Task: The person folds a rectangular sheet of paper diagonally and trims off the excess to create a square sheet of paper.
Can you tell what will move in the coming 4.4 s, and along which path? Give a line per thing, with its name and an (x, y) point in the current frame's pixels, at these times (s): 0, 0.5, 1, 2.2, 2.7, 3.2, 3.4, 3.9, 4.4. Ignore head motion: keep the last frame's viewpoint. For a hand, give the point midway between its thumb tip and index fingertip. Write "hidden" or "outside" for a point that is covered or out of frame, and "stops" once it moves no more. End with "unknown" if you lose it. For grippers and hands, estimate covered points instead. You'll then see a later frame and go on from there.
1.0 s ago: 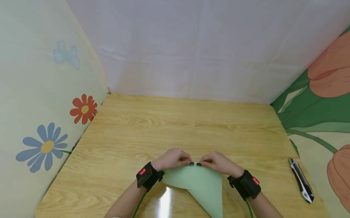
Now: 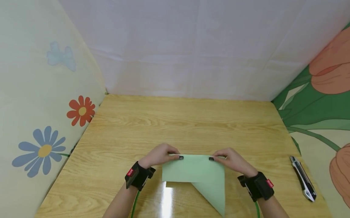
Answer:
light green folded paper: (199, 174) (199, 171) (198, 170) (197, 165) (196, 152) (196, 152) (194, 150) (186, 153) (186, 157)
left hand: (175, 159) (170, 154) (168, 152) (165, 145) (177, 154) (175, 151) (176, 151) (173, 156) (175, 157)
right hand: (207, 160) (210, 157) (213, 157) (214, 156) (212, 152) (208, 152) (207, 152) (202, 161) (199, 166)

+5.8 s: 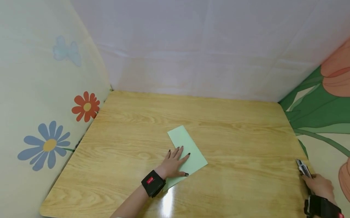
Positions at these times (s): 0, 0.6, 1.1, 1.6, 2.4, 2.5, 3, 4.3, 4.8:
black and silver utility knife: (307, 178) (303, 177) (269, 163) (232, 169) (216, 177) (217, 177) (220, 173) (223, 175) (220, 174)
right hand: (308, 181) (299, 183) (266, 157) (223, 161) (211, 176) (211, 176) (214, 172) (216, 176) (214, 175)

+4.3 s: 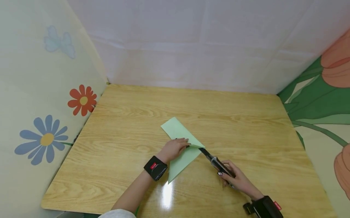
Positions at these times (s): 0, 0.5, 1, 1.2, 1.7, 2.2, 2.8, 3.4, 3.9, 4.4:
black and silver utility knife: (221, 168) (218, 167) (217, 160) (219, 160) (220, 159) (218, 162) (214, 163) (216, 167) stops
left hand: (184, 147) (184, 147) (184, 148) (184, 148) (190, 156) (187, 157) (183, 158) (184, 157) (184, 154) (183, 154)
right hand: (214, 169) (213, 168) (213, 162) (215, 161) (216, 162) (214, 165) (210, 167) (212, 171) (208, 172) (211, 170)

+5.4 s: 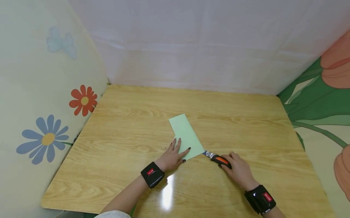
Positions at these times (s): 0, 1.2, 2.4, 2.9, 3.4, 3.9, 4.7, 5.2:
black and silver utility knife: (221, 160) (218, 160) (214, 159) (214, 162) (210, 166) (210, 162) (211, 160) (211, 158)
right hand: (218, 163) (215, 162) (210, 162) (210, 165) (206, 170) (206, 166) (207, 164) (207, 162)

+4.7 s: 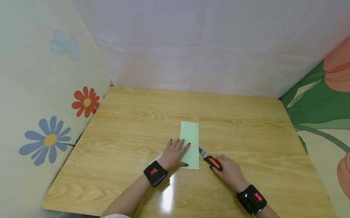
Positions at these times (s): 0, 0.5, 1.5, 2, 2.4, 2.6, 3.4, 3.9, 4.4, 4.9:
black and silver utility knife: (213, 162) (213, 161) (212, 157) (212, 154) (210, 153) (210, 152) (209, 149) (208, 145) (207, 143) (208, 140)
right hand: (209, 166) (209, 164) (208, 159) (207, 157) (206, 155) (205, 154) (205, 152) (205, 149) (204, 146) (204, 144)

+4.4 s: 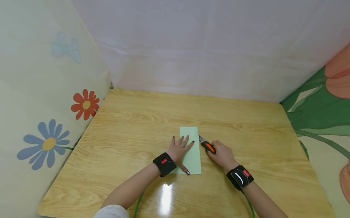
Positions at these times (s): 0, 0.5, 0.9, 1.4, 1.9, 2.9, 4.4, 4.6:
black and silver utility knife: (208, 147) (209, 144) (208, 143) (208, 143) (210, 143) (210, 140) (255, 153) (254, 152)
right hand: (205, 150) (205, 148) (205, 147) (205, 146) (206, 146) (208, 143) (250, 151) (248, 152)

